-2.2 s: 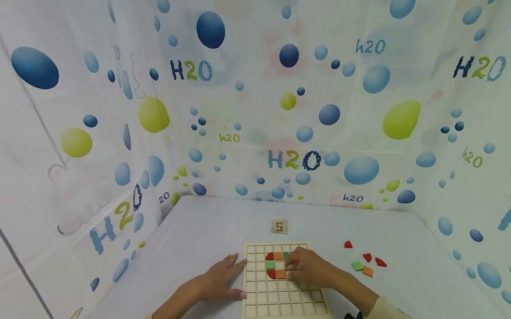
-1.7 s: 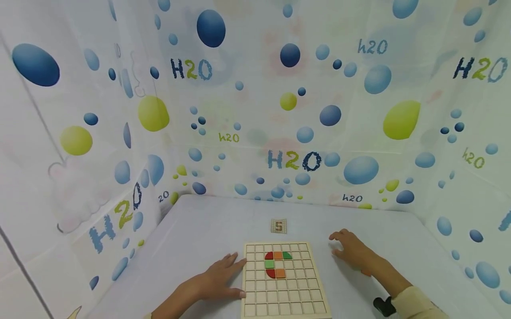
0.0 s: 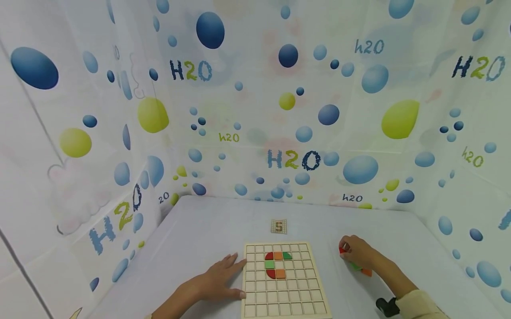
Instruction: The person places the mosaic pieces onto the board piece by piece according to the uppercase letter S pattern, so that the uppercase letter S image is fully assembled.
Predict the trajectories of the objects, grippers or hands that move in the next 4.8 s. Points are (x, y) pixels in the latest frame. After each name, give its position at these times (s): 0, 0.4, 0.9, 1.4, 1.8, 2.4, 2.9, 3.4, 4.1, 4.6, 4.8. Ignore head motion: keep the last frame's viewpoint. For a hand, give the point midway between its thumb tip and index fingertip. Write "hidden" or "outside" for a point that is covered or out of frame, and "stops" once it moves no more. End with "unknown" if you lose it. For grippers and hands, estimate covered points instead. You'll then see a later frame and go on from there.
red quarter-circle tile: (343, 250) (341, 250) (326, 251) (303, 264) (291, 272) stops
right hand: (334, 252) (333, 252) (318, 254) (293, 267) (283, 275) (283, 277) (282, 277) (283, 278) (337, 260) (350, 265) (349, 267)

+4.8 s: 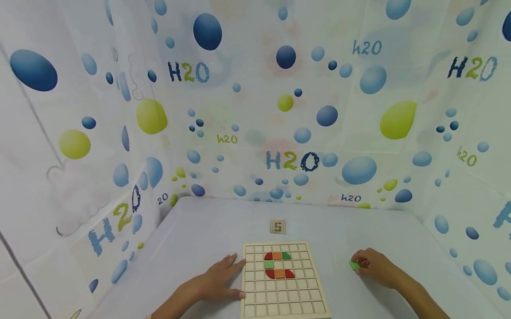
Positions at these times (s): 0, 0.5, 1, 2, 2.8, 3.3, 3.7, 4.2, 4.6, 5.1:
light green square tile: (354, 265) (354, 264) (354, 264) (320, 267) (290, 285) stops
right hand: (347, 266) (346, 266) (345, 265) (311, 271) (284, 290) (284, 290) (283, 288) (296, 277) (331, 260) (367, 260)

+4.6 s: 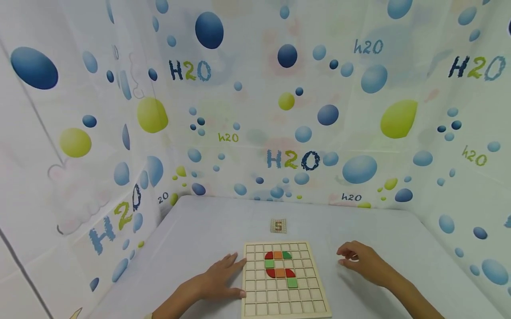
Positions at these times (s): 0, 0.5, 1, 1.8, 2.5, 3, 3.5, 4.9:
red quarter-circle tile: hidden (379, 260) (379, 261) (379, 267) (379, 265) (365, 259) (324, 270) (294, 293)
right hand: (332, 260) (367, 259) (371, 264) (370, 268) (368, 268) (354, 262) (315, 274) (288, 298)

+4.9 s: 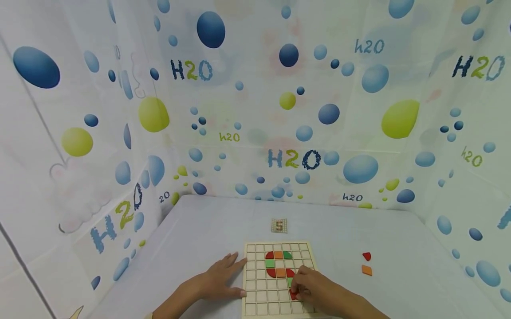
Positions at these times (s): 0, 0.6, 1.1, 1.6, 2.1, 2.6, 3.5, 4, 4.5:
orange square tile: (367, 269) (367, 269) (367, 269) (367, 269) (366, 269) (365, 268) (329, 266) (294, 281) hidden
right hand: (288, 298) (288, 297) (305, 273) (348, 257) (356, 268) (356, 268) (319, 268) (284, 282) (275, 299)

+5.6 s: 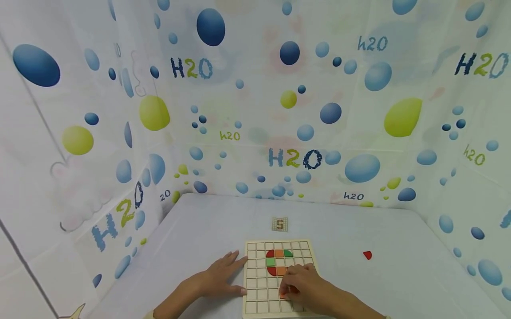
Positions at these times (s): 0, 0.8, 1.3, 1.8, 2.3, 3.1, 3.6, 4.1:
small red wedge tile: (367, 255) (367, 255) (367, 255) (363, 255) (362, 255) (329, 257) (304, 271) (274, 287)
right hand: (277, 298) (339, 251) (358, 254) (358, 257) (355, 256) (321, 262) (282, 277) (266, 295)

